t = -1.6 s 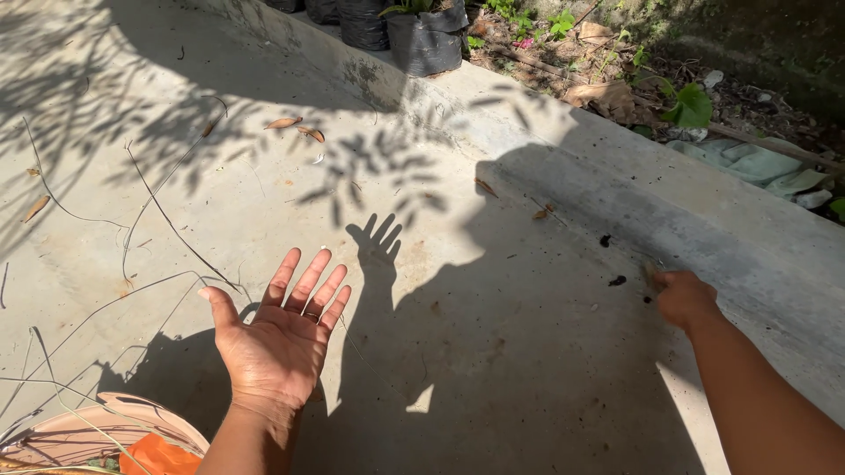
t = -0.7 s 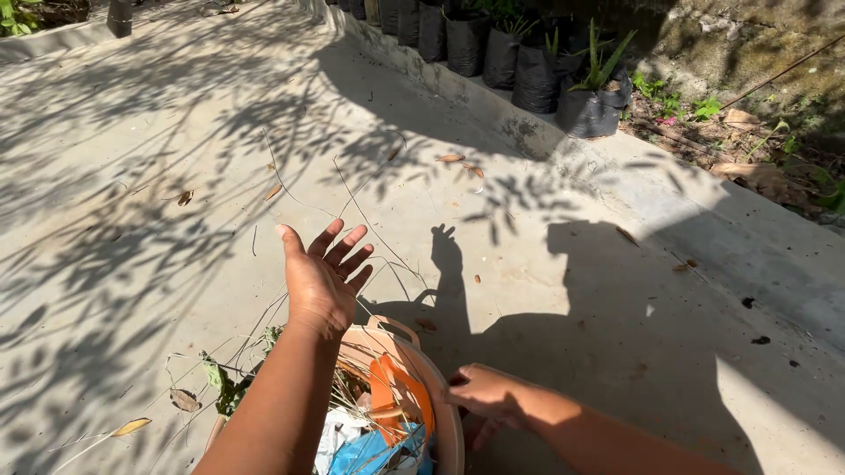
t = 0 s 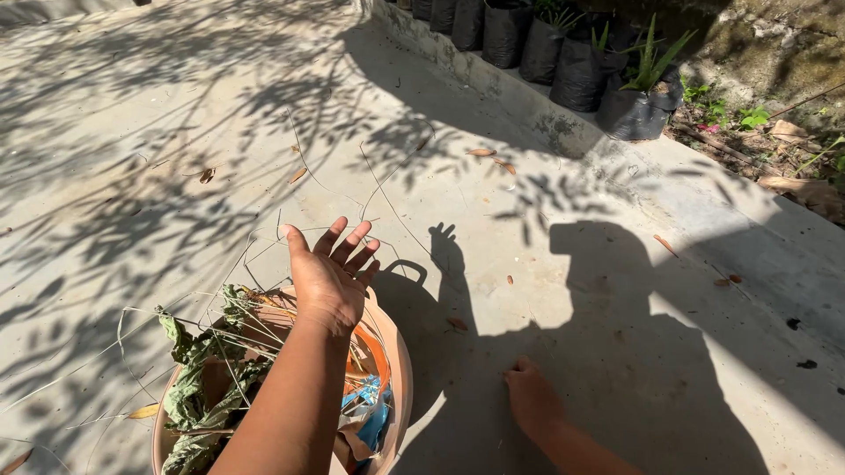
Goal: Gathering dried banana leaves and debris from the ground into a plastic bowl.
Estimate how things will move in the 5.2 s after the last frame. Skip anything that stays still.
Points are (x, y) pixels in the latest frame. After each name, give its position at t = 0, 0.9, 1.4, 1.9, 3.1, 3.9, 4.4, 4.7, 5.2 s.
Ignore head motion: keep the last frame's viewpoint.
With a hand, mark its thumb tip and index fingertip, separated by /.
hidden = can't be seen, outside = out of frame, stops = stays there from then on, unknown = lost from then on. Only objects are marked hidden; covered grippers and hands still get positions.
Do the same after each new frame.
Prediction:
tan plastic basin: (284, 396) (284, 396) (302, 385) (365, 123) hidden hidden hidden hidden hidden
pile of wilted leaves and colorful trash: (271, 396) (271, 396) (315, 375) outside hidden hidden hidden hidden hidden
small brown dry leaf: (511, 373) (416, 295) hidden hidden hidden hidden hidden hidden hidden
left hand: (282, 228)/(348, 221) (218, 247)/(282, 223) (169, 253)/(243, 212) unknown
right hand: (508, 376)/(510, 382) (418, 316)/(407, 300) (397, 390)/(399, 396) (505, 147)/(493, 188) unknown

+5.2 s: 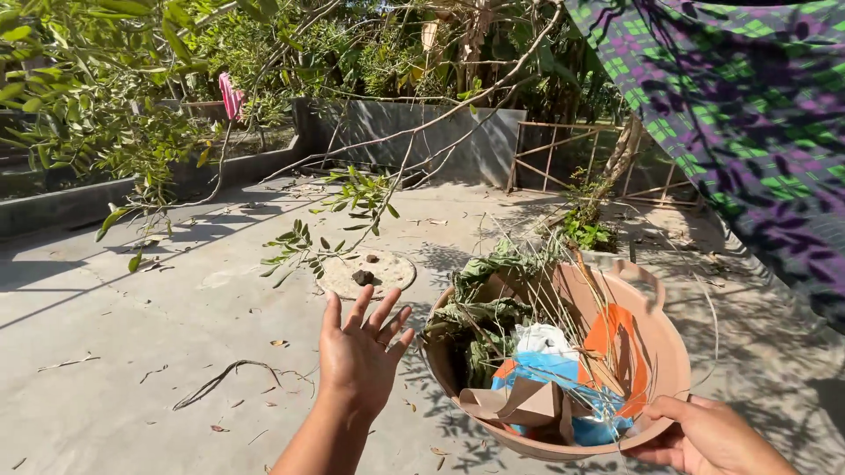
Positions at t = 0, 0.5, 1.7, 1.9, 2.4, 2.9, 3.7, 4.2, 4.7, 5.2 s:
tan plastic basin: (557, 356) (509, 251) (576, 193) (568, 188) (541, 169) (536, 148) (518, 133) (513, 128) (506, 122) (504, 117)
pile of wilted leaves and colorful trash: (539, 354) (499, 251) (573, 192) (566, 188) (539, 168) (535, 147) (517, 131) (511, 127) (505, 121) (503, 116)
left hand: (331, 291)/(373, 282) (389, 188)/(412, 194) (485, 160)/(466, 168) (497, 162)/(485, 166) (497, 142)/(490, 146) (497, 134)/(494, 136) (498, 134)/(501, 136) (499, 128)/(500, 129) (494, 123)/(495, 124) (492, 115)/(492, 114)
right hand: (649, 399)/(638, 405) (578, 267)/(571, 277) (618, 201)/(611, 206) (603, 195)/(600, 201) (572, 175)/(567, 179) (563, 150)/(561, 153) (540, 131)/(538, 137) (533, 132)/(531, 123) (522, 131)/(519, 128) (518, 126)/(516, 123)

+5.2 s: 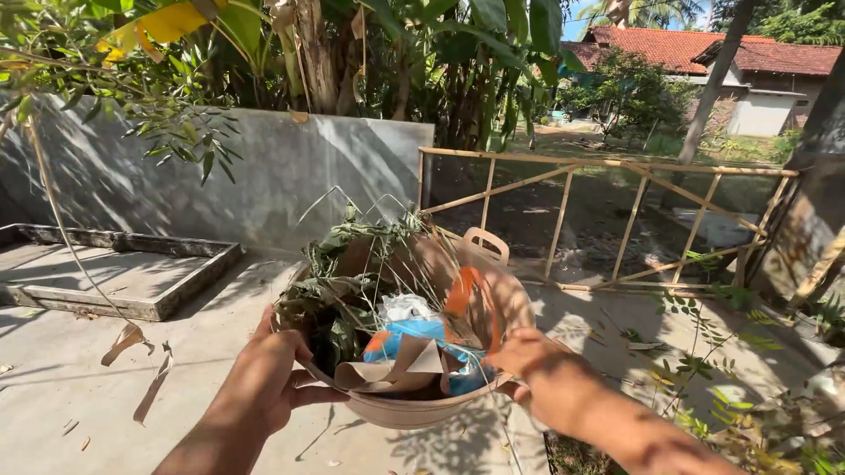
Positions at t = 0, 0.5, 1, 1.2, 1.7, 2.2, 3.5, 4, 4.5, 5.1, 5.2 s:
tan plastic basin: (407, 330) (406, 238) (386, 198) (384, 182) (384, 176) (380, 163) (366, 187) (380, 187) (362, 164) (335, 144) (327, 142)
pile of wilted leaves and colorful trash: (396, 323) (401, 252) (385, 212) (384, 195) (383, 183) (381, 174) (366, 196) (355, 208) stops
left hand: (305, 348)/(309, 306) (344, 244)/(347, 242) (339, 200)/(344, 195) (338, 187)/(345, 186) (338, 171)/(344, 176) (319, 148)/(328, 155) (318, 155)/(326, 162) (319, 155)/(327, 161) (325, 148)/(329, 157) (321, 151)/(323, 153) (314, 149)/(315, 150)
right hand: (520, 395)/(496, 363) (477, 271)/(464, 262) (425, 218)/(425, 211) (414, 201)/(416, 195) (414, 182)/(412, 174) (397, 172)/(396, 167) (368, 183)/(369, 182) (373, 185)/(371, 188) (365, 163)/(364, 162) (344, 137)/(343, 133) (340, 134)/(339, 130)

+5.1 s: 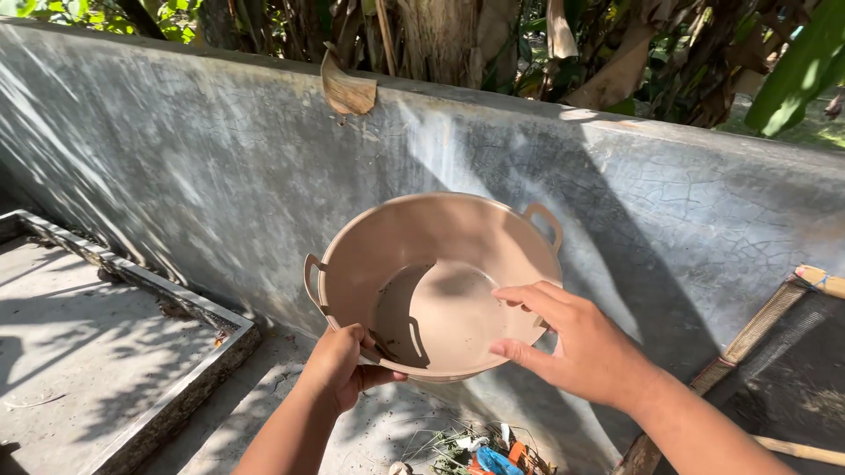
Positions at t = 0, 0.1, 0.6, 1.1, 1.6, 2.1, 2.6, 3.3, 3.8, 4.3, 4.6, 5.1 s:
tan plastic basin: (440, 286) (408, 284) (189, 353) outside outside hidden hidden hidden hidden hidden hidden hidden
left hand: (367, 340)/(382, 331) (332, 347)/(343, 327) outside/(12, 423) outside unknown
right hand: (496, 347)/(494, 296) (472, 313)/(471, 274) (261, 297)/(261, 264) outside outside unknown

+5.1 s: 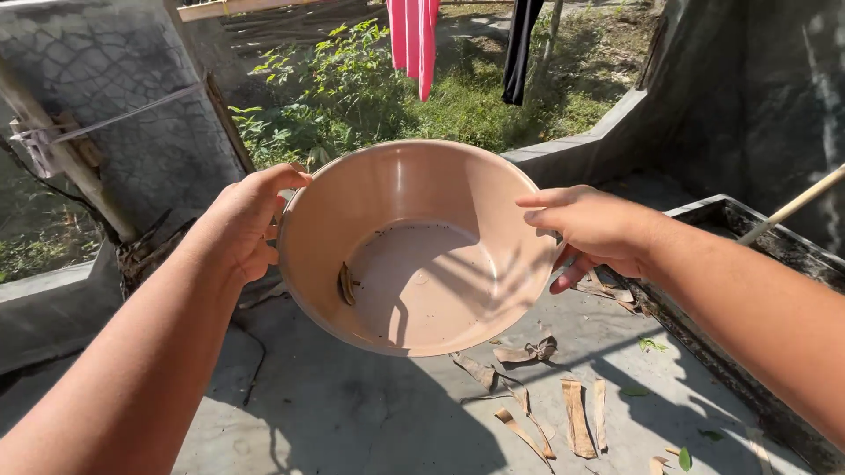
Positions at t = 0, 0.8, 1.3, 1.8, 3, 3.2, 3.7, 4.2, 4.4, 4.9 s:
tan plastic basin: (417, 247) (562, 116) (655, 139) (596, 230) (432, 442) (431, 421) stops
long wide dried banana leaf piece: hidden hidden hidden hidden (481, 382) (481, 382) (481, 382) (481, 382) (481, 382) (499, 385)
left hand: (306, 170)/(301, 172) (516, 40)/(517, 58) (625, 59)/(633, 77) (630, 150)/(641, 171) (527, 368)/(532, 384) (534, 360)/(539, 375) (533, 334)/(546, 351) (528, 330)/(548, 339) (531, 325)/(550, 332) (532, 321)/(550, 326)
right hand: (524, 217)/(520, 201) (622, 88)/(622, 103) (679, 133)/(699, 146) (557, 229)/(578, 250) (394, 423)/(389, 441) (420, 418)/(415, 437) (480, 360)/(488, 376) (488, 353)/(500, 363) (476, 352)/(486, 358) (485, 379)/(493, 383)

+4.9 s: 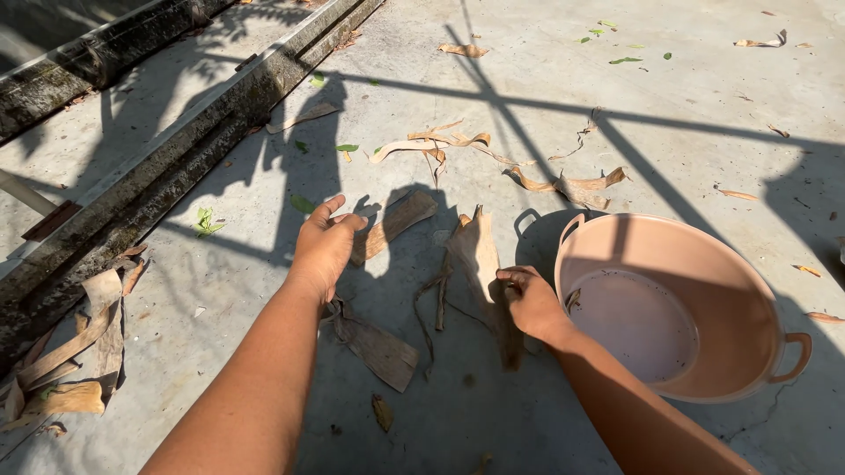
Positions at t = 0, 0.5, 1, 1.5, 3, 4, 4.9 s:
long wide dried banana leaf piece: (486, 280) (650, 249) (657, 307) (657, 307) (657, 307) hidden hidden
thin curly dried strip: (421, 317) (421, 317) (421, 317) (421, 317) (421, 317) (421, 317) (589, 294)
folded dried banana leaf piece: (376, 350) (376, 350) (376, 350) (376, 350) (553, 184) (639, 266) (639, 266)
thin dried leaf stalk: (442, 280) (442, 280) (442, 280) (442, 280) (442, 280) (442, 280) (462, 252)
left hand: (362, 225)/(341, 202) (385, 252)/(374, 230) (403, 267)/(393, 243) (376, 292)/(372, 268) (517, 173)/(522, 144) (442, 282)/(431, 252) (472, 297)/(464, 296)
right hand: (511, 293)/(500, 281) (676, 252)/(663, 241) (520, 359)/(512, 348) (531, 302)/(519, 286) (583, 233)/(591, 229) (567, 342)/(574, 296) (568, 309)/(584, 278)

